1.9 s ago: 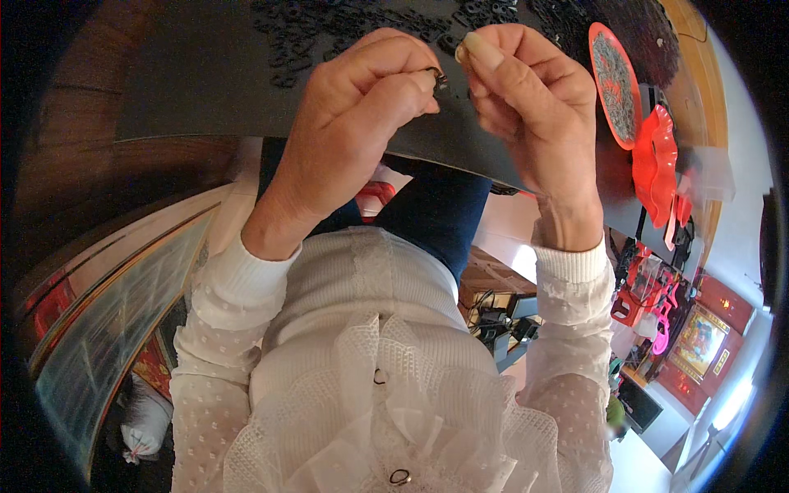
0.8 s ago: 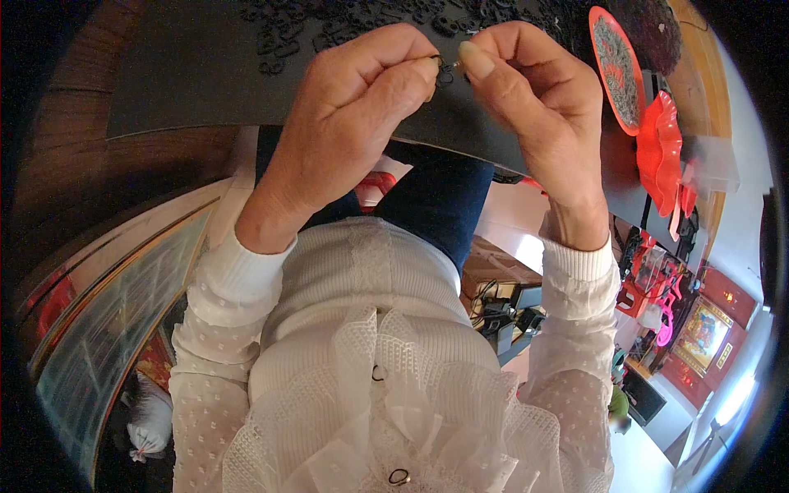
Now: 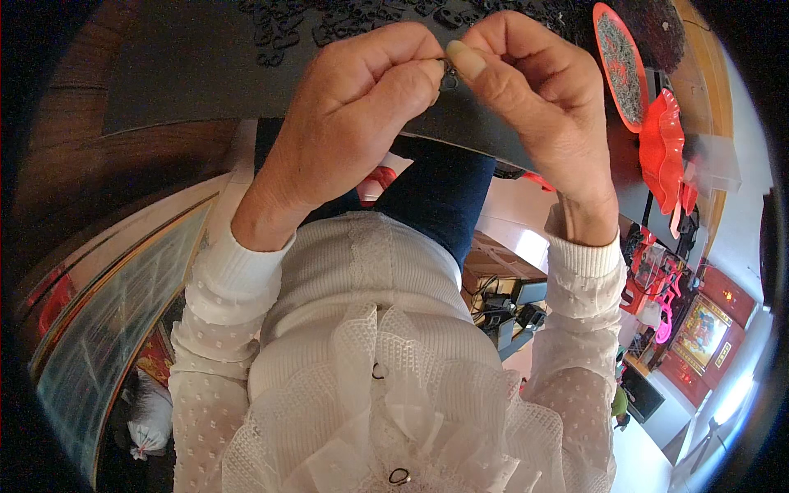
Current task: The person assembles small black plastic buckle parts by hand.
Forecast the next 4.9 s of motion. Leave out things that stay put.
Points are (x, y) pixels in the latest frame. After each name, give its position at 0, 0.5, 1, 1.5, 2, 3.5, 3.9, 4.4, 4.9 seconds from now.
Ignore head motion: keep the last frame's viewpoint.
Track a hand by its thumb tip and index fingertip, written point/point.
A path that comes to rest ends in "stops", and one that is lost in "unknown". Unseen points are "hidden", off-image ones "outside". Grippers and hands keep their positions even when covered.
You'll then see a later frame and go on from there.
black plastic two-ring buckle insert: (448, 74) (437, 80) (440, 78) (433, 88) (438, 91) (442, 98) stops
small metal coil spring: (450, 65) (440, 73) (449, 73) (451, 83) (453, 91) (458, 96) stops
left hand: (431, 67)/(428, 89) (420, 74)/(417, 93) (424, 72)/(425, 94) (422, 90)/(417, 99) (424, 93)/(419, 101) (422, 93)/(421, 105) (423, 94)/(416, 109) (423, 98)/(420, 104) (429, 93)/(424, 110)
right hand: (465, 65)/(462, 71) (450, 79)/(465, 78) (456, 72)/(467, 82) (452, 86)/(461, 83) outside outside outside outside outside

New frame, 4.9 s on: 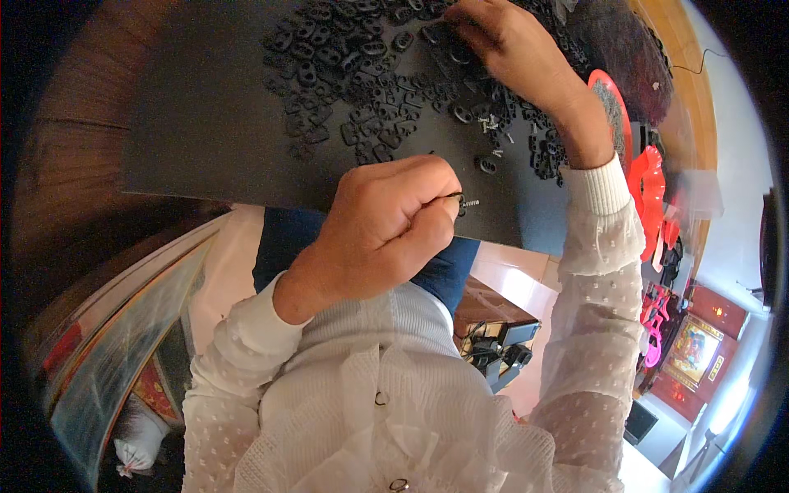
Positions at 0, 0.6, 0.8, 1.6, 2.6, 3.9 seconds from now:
black plastic two-ring buckle insert: (459, 205) (456, 203) (456, 204) (452, 197) (436, 184) (451, 195)
small metal coil spring: (472, 203) (469, 202) (470, 203) (465, 196) (446, 180) (462, 194)
black oval plastic buckle housing: (461, 113) (461, 113) (461, 113) (449, 116) (456, 175) (483, 201)
left hand: (445, 201)/(439, 211) (439, 200)/(438, 211) (436, 202)/(435, 212) (441, 197)/(434, 204) (417, 177)/(434, 190) (435, 186)/(432, 207)
right hand: (478, 30)/(461, 15) (489, 48)/(480, 35) (498, 80)/(484, 67) (452, 118)/(460, 100) (451, 180)/(434, 170) (486, 176)/(493, 208)

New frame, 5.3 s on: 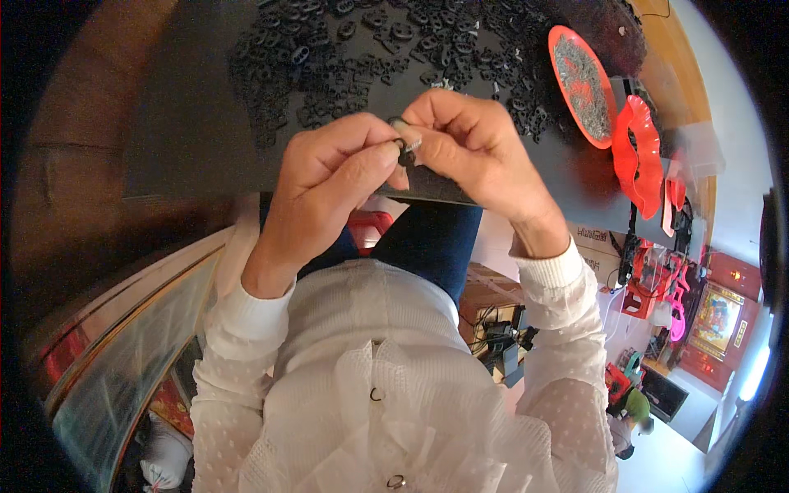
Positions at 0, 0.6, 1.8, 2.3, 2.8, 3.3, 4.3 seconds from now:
black plastic two-ring buckle insert: (403, 152) (408, 145) (409, 146) (413, 140) (421, 159) (421, 161) (417, 169)
black oval plastic buckle housing: (399, 127) (430, 130) (421, 138) (417, 126) (422, 147) (422, 151) (417, 165)
left hand: (383, 146)/(398, 160) (394, 143)/(394, 164) (398, 151)/(401, 167) (394, 137)/(404, 158) (406, 126)/(403, 166) (405, 143)/(396, 169) (397, 156)/(376, 176)
right hand: (404, 131)/(409, 142) (435, 118)/(438, 145) (424, 127)/(445, 152) (405, 169)/(420, 114) (415, 179)/(423, 125) (417, 183)/(428, 133) (400, 192)/(432, 164)

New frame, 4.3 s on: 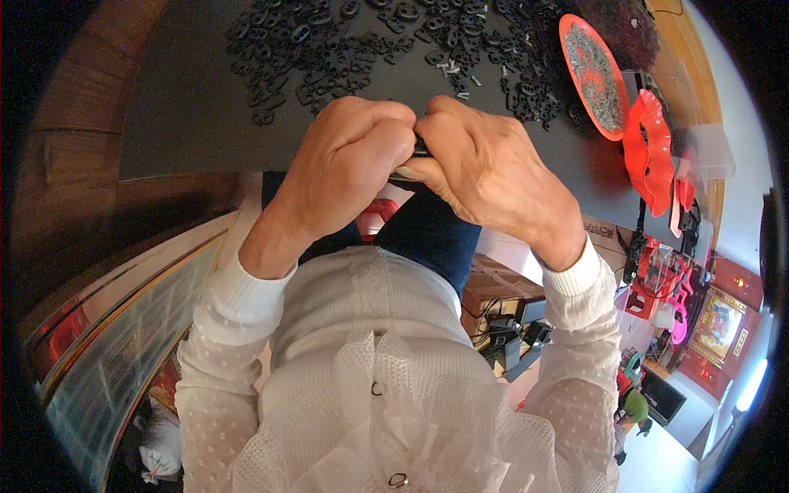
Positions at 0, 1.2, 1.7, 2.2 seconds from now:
black plastic two-ring buckle insert: (420, 149) (423, 161) (667, 156) hidden
black oval plastic buckle housing: (420, 144) (424, 156) (668, 154) hidden
left hand: (399, 134)/(377, 155) (405, 146)/(378, 167) (410, 148)/(375, 172) (259, 94)/(243, 38)
right hand: (402, 173)/(436, 144) (423, 179)/(431, 153) (668, 157)/(669, 155) (616, 163)/(619, 145)

